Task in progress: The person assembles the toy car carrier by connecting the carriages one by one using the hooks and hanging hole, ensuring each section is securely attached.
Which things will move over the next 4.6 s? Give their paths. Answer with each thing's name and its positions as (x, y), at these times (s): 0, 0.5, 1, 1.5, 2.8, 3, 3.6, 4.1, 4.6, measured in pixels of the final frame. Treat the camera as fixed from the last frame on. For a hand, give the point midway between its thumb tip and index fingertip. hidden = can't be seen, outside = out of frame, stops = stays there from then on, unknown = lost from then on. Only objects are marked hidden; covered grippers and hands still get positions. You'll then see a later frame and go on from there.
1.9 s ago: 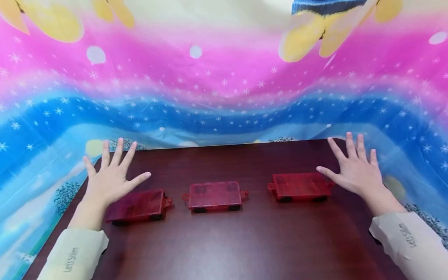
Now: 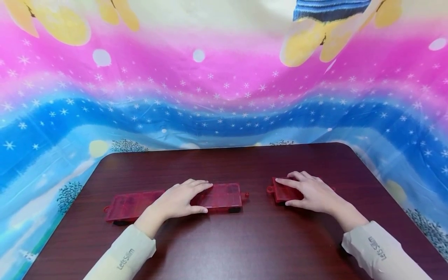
red translucent toy carriage: (300, 191) (292, 191) (282, 192) (278, 192) (281, 194) stops
red translucent toy carriage: (136, 207) (136, 207) (136, 207) (136, 207) (136, 207) (138, 206) (140, 206) (151, 203) (156, 202)
left hand: (212, 198) (212, 199) (211, 199) (212, 199) (170, 194) (160, 198) (159, 205) (170, 201) (174, 201)
right hand: (284, 192) (275, 194) (265, 196) (261, 196) (230, 193) (219, 196) (215, 201) (219, 201) (220, 201)

